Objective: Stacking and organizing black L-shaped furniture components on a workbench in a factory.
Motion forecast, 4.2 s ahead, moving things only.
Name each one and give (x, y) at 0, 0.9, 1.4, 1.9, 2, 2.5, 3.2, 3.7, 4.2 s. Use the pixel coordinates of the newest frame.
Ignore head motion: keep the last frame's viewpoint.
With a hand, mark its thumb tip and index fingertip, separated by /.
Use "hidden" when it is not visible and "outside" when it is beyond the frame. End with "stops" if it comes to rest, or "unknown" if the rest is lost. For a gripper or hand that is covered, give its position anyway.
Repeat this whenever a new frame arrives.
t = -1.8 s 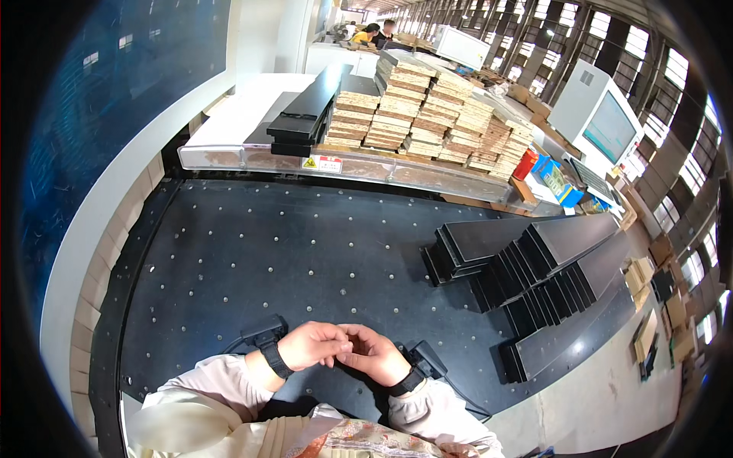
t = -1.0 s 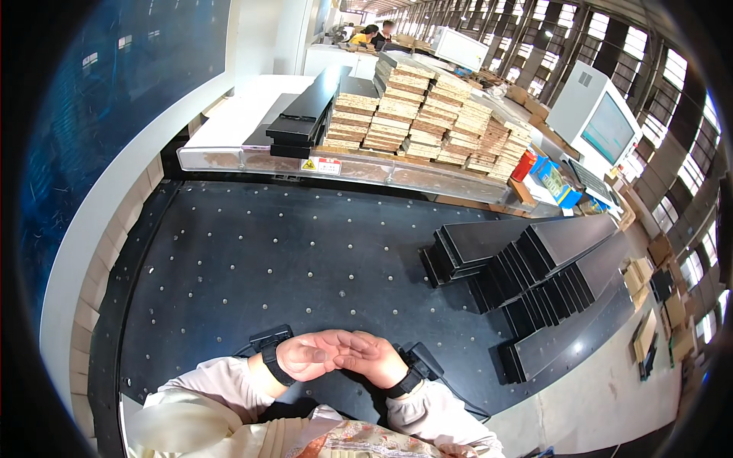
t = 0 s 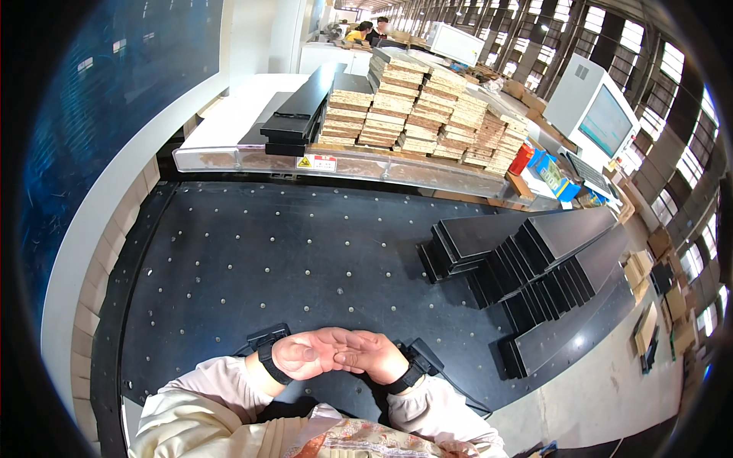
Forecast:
long black panel: hidden hidden (364, 193) (364, 193) (364, 193) (364, 193) (350, 199) (320, 282) (337, 277)
left hand: (313, 352)/(364, 343) (324, 329)/(354, 318) (329, 359)/(368, 345) (330, 374)/(371, 361) (331, 373)/(372, 358) (349, 362)/(380, 346) (308, 237)/(292, 209) (202, 361)/(186, 311) (180, 415)/(144, 370)
right hand: (340, 355)/(336, 345) (360, 332)/(359, 322) (347, 349)/(341, 338) (342, 356)/(334, 345) (341, 357)/(334, 345) (346, 348)/(342, 332) (366, 329)/(362, 318) (335, 329)/(332, 317) (279, 322)/(282, 300)

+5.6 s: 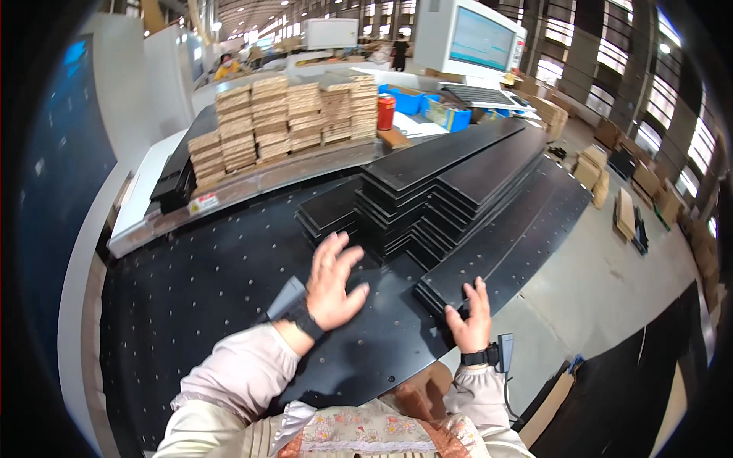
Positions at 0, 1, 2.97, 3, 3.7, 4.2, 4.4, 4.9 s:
long black panel: (502, 238) (293, 251) stops
long black panel: (338, 203) (242, 263) (186, 261) (186, 261) (198, 258) (208, 242) (207, 238) (197, 235)
left hand: (361, 288)/(357, 254) (159, 355)/(145, 307) (183, 247)/(187, 245) (184, 246)/(188, 244) (214, 262)/(206, 246) (217, 257)/(208, 241) (215, 249)/(206, 235) (205, 239)/(197, 230)
right hand: (449, 310)/(467, 286) (297, 260)/(289, 255) (253, 309)/(244, 309) (253, 309)/(244, 309) (252, 313)/(241, 312) stops

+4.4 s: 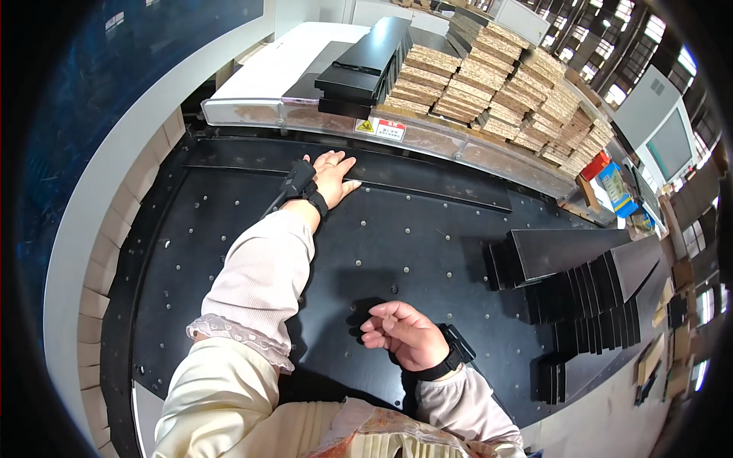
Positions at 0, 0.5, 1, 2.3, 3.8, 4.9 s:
long black panel: (355, 167) (335, 154) (320, 154) (331, 152) (248, 143) (248, 143)
left hand: (357, 185)/(351, 160) (348, 165)/(339, 147) (368, 190)/(362, 161) (346, 184)/(336, 154) (413, 343)/(426, 307) (393, 366)/(415, 339)
right hand: (388, 322)/(375, 312) (395, 322)/(380, 311) (401, 321)/(385, 309) (394, 323)/(380, 313) (411, 311)/(405, 309) (384, 342)/(388, 335)

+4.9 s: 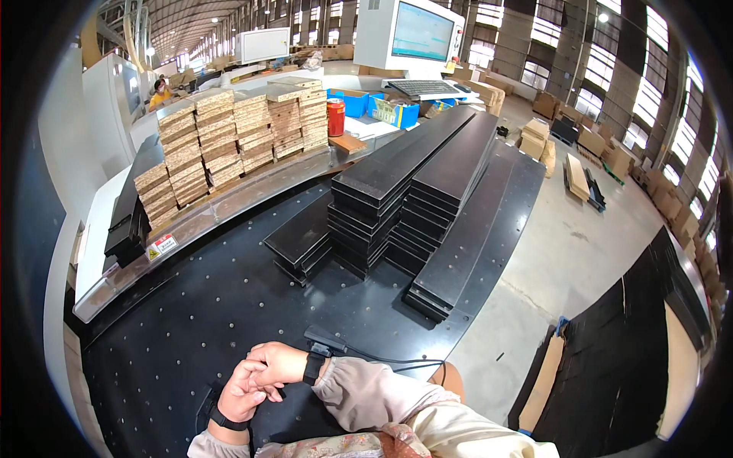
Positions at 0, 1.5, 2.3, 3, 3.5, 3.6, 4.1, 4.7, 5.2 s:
left hand: (263, 395)/(262, 366) (278, 398)/(281, 366) (289, 391)/(287, 362) (286, 381)/(289, 364) (286, 379)/(290, 370) (286, 379)/(290, 370) (284, 382)/(287, 371) (292, 392)/(287, 366) (301, 392)/(297, 371)
right hand: (254, 383)/(256, 376) (265, 381)/(264, 376) (270, 376)/(265, 371) (270, 373)/(267, 368) (270, 374)/(266, 368) (268, 373)/(266, 368) (267, 375)/(262, 370) (507, 331)/(503, 333) (411, 357)/(410, 359)

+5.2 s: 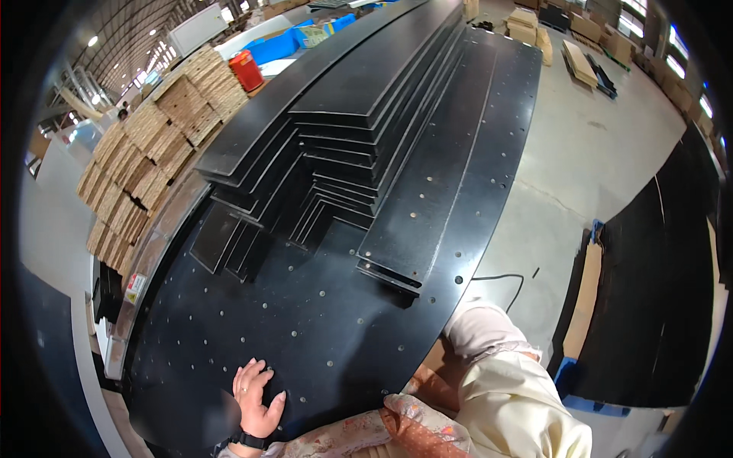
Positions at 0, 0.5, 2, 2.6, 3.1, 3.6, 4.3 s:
left hand: (282, 397)/(270, 377) (275, 395)/(268, 376) (274, 387)/(266, 370) (257, 380)/(253, 363) (211, 362)/(210, 351) (218, 355)/(219, 346) unknown
right hand: (427, 306)/(426, 307) (426, 307)/(425, 307) (418, 305)/(418, 305) (473, 295)/(475, 311) (213, 395)/(213, 394) (235, 389)/(234, 389) (237, 388)/(237, 388)

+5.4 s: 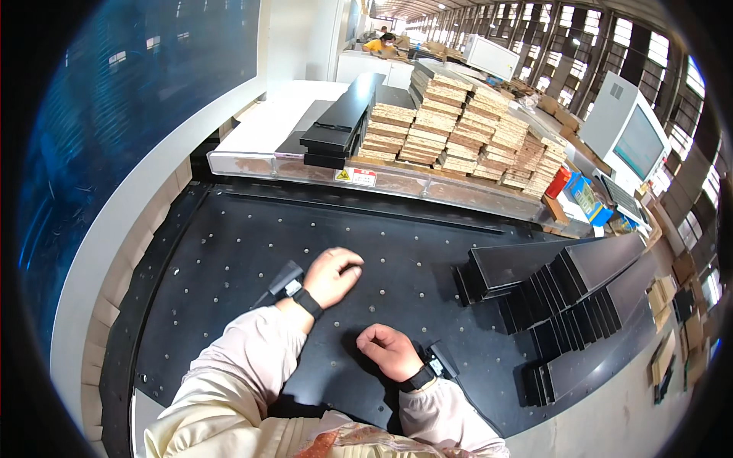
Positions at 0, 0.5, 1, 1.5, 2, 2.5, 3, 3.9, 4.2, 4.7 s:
long black panel: (355, 205) (408, 210) (368, 270) (323, 321) (576, 365) (567, 386) (610, 363) (608, 349) stops
long black panel: (518, 261) (518, 261) (518, 261) (518, 261) (518, 261) (518, 261) (518, 261) (475, 269) (358, 289) (330, 286)
left hand: (356, 272)/(358, 262) (337, 228)/(319, 201) (246, 331)/(241, 274) (186, 395)/(169, 349) (225, 405)/(221, 353) (458, 439)/(479, 396) (519, 373)/(529, 345) (381, 302)/(377, 247) (168, 374)/(158, 313) (183, 345)/(174, 303)
right hand: (361, 344)/(360, 344) (362, 345)/(360, 344) (363, 335)/(359, 336) (320, 318)/(320, 317) (553, 389)/(556, 370) (544, 398)/(535, 402) (523, 401)/(548, 385) (462, 380)/(470, 363) (402, 277)/(392, 275) (349, 284)/(340, 290)

